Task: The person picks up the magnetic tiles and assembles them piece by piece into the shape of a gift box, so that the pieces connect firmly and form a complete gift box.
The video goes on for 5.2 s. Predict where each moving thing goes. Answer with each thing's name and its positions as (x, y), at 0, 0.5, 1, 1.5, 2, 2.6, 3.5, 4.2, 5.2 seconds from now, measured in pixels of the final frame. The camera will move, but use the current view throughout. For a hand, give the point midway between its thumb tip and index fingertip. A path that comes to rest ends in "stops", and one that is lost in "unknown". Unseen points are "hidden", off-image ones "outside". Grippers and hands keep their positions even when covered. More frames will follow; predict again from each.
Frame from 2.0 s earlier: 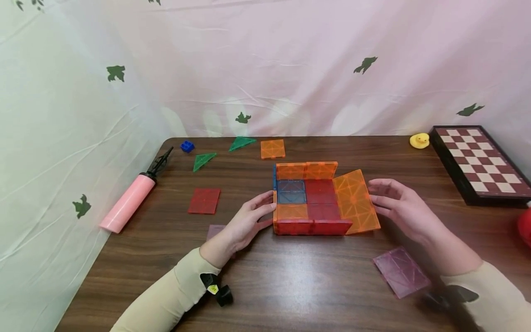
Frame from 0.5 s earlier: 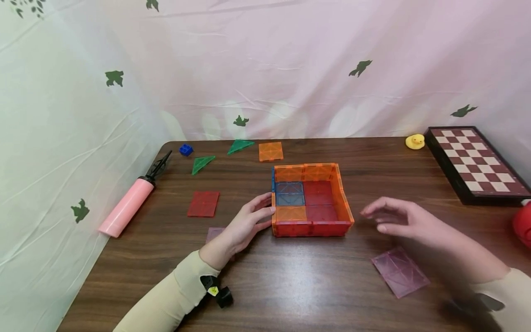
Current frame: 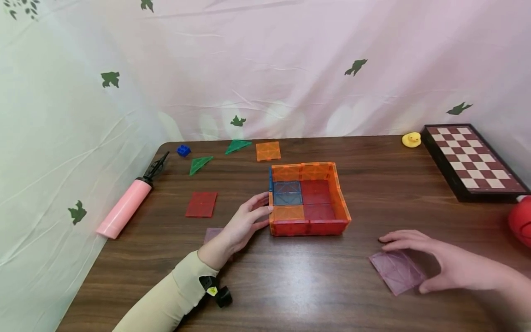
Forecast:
purple square tile: (397, 270) (386, 262) (378, 203) (319, 171) (286, 173) stops
purple square tile: (212, 234) (212, 234) (212, 234) (212, 234) (212, 234) (212, 234) (212, 234) (218, 244) (309, 169)
left hand: (275, 200) (275, 200) (275, 200) (275, 199) (275, 199) (275, 198) (254, 216) (226, 248) (317, 174)
right hand: (409, 270) (395, 269) (384, 209) (325, 174) (288, 177) (286, 180) (341, 168) (339, 175) (342, 178)

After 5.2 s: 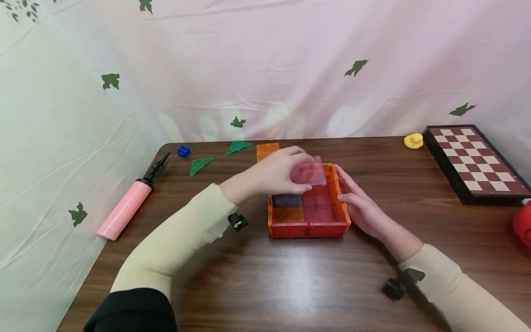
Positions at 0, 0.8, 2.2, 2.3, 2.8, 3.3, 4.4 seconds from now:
purple square tile: (309, 172) (326, 176) (319, 175) stops
red square tile: hidden hidden (203, 205) (203, 206) (206, 205) (241, 188) (291, 205)
left hand: (318, 176) (332, 178) (211, 203) (210, 207) (213, 207) (250, 190) (301, 205)
right hand: (342, 180) (342, 181) (341, 180) (341, 181) (341, 180) (339, 171) (334, 168)

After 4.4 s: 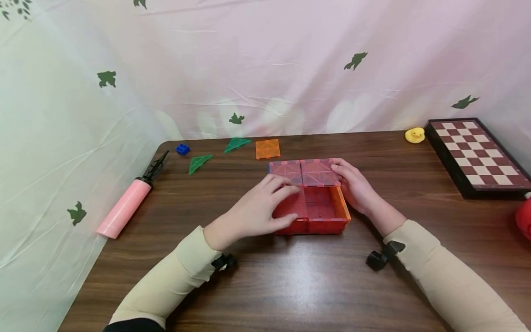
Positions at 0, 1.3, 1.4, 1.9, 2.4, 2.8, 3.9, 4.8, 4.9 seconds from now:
red square tile: (290, 203) (287, 201) (287, 201) (287, 201) (287, 201) (287, 201) (287, 201) (282, 198) (280, 195)
orange square tile: (267, 148) (252, 165) (252, 166) (260, 167) (258, 156) (296, 167) (332, 204) (320, 206) (317, 207)
left hand: (301, 202) (254, 177) (255, 177) (268, 165) (265, 153) (308, 162) (347, 205) (274, 200) (272, 197)
right hand: (334, 165) (334, 165) (334, 165) (334, 165) (334, 165) (334, 165) (334, 165) (341, 169) (346, 172)

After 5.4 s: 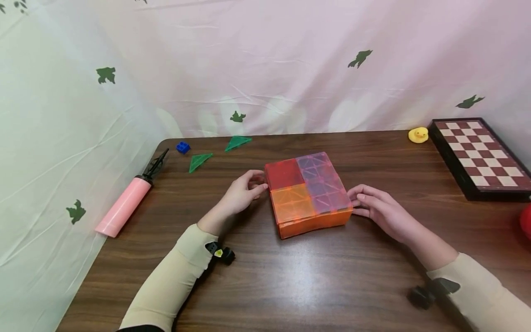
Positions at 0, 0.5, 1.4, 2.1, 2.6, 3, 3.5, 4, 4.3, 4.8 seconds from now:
purple square tile: (315, 167) (316, 167) (326, 168) stops
green triangle tile: (198, 161) (198, 161) (202, 158) (223, 179) (223, 179) (226, 178) (259, 163) (293, 174) (293, 176) (290, 178)
left hand: (269, 180) (279, 186) (211, 164) (223, 180) (221, 179) (223, 174) (254, 163) (290, 173) (290, 175) (265, 144)
right hand: (357, 195) (346, 176) stops

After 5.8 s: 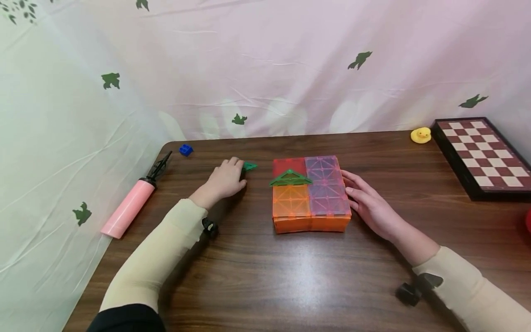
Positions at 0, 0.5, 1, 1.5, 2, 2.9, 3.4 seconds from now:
teal-green triangle tile: (248, 167) (244, 166) (247, 164) (294, 147) (329, 168) (332, 176) (331, 176)
left hand: (247, 170) (243, 165) (246, 157) (291, 144) (328, 163) (329, 172) (328, 170)

